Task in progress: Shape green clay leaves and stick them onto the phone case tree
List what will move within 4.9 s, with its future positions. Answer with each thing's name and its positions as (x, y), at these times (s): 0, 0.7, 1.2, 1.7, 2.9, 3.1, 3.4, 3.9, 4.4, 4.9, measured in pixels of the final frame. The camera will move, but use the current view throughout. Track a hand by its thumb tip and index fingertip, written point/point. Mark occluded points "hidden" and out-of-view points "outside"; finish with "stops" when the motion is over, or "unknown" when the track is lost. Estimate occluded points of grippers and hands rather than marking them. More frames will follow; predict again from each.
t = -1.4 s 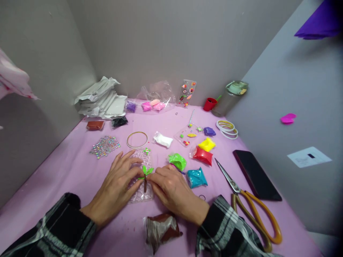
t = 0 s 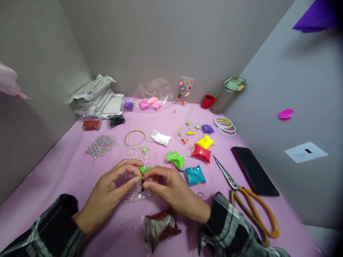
left hand: (139, 177)/(138, 181) (141, 180)/(142, 171) (141, 178)/(142, 178) (142, 179)/(142, 179) (141, 181)/(145, 180) (141, 181)/(144, 180) (142, 181)/(143, 176) stops
right hand: (144, 183)/(141, 183) (146, 177)/(143, 179) (144, 180)/(143, 179) (143, 182)/(140, 179) (144, 182)/(143, 183) (144, 182)/(143, 184) (144, 181)/(144, 183) (141, 182)/(144, 182) (146, 175)/(145, 185) (146, 178)/(144, 182)

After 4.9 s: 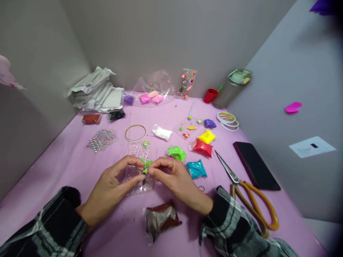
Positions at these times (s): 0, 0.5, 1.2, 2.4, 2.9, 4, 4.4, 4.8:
small green clay leaf: (146, 172) (146, 173) (156, 163) (155, 166) stops
left hand: (144, 173)/(144, 167) (144, 172)/(144, 176) (155, 165)/(153, 160) (151, 167)/(150, 160) (150, 169)/(152, 169) (152, 168)/(151, 165) (153, 169)/(151, 168) (152, 166)/(151, 168)
right hand: (147, 171)/(146, 175) (148, 172)/(146, 176) (158, 163)/(157, 169) (158, 165)/(158, 173) (157, 167)/(158, 174) stops

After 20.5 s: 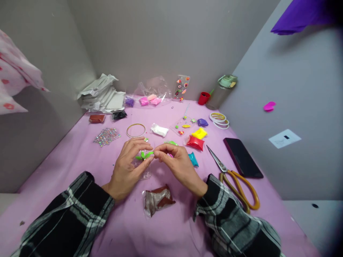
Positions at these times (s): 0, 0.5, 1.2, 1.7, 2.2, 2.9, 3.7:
small green clay leaf: (151, 153) (150, 154) (148, 155) (147, 155) (147, 157) (144, 159) (143, 159)
left hand: (152, 156)/(153, 150) (150, 154)/(152, 153) (138, 161)/(141, 159) (139, 161)/(141, 160) (138, 161)/(141, 159) (138, 160)/(141, 159) (135, 161)/(140, 161)
right hand: (155, 152)/(153, 156) (153, 153)/(152, 157) (152, 156)/(150, 160) (152, 158)/(149, 161) (150, 161)/(146, 161) (148, 164)/(141, 163) (148, 164)/(141, 163)

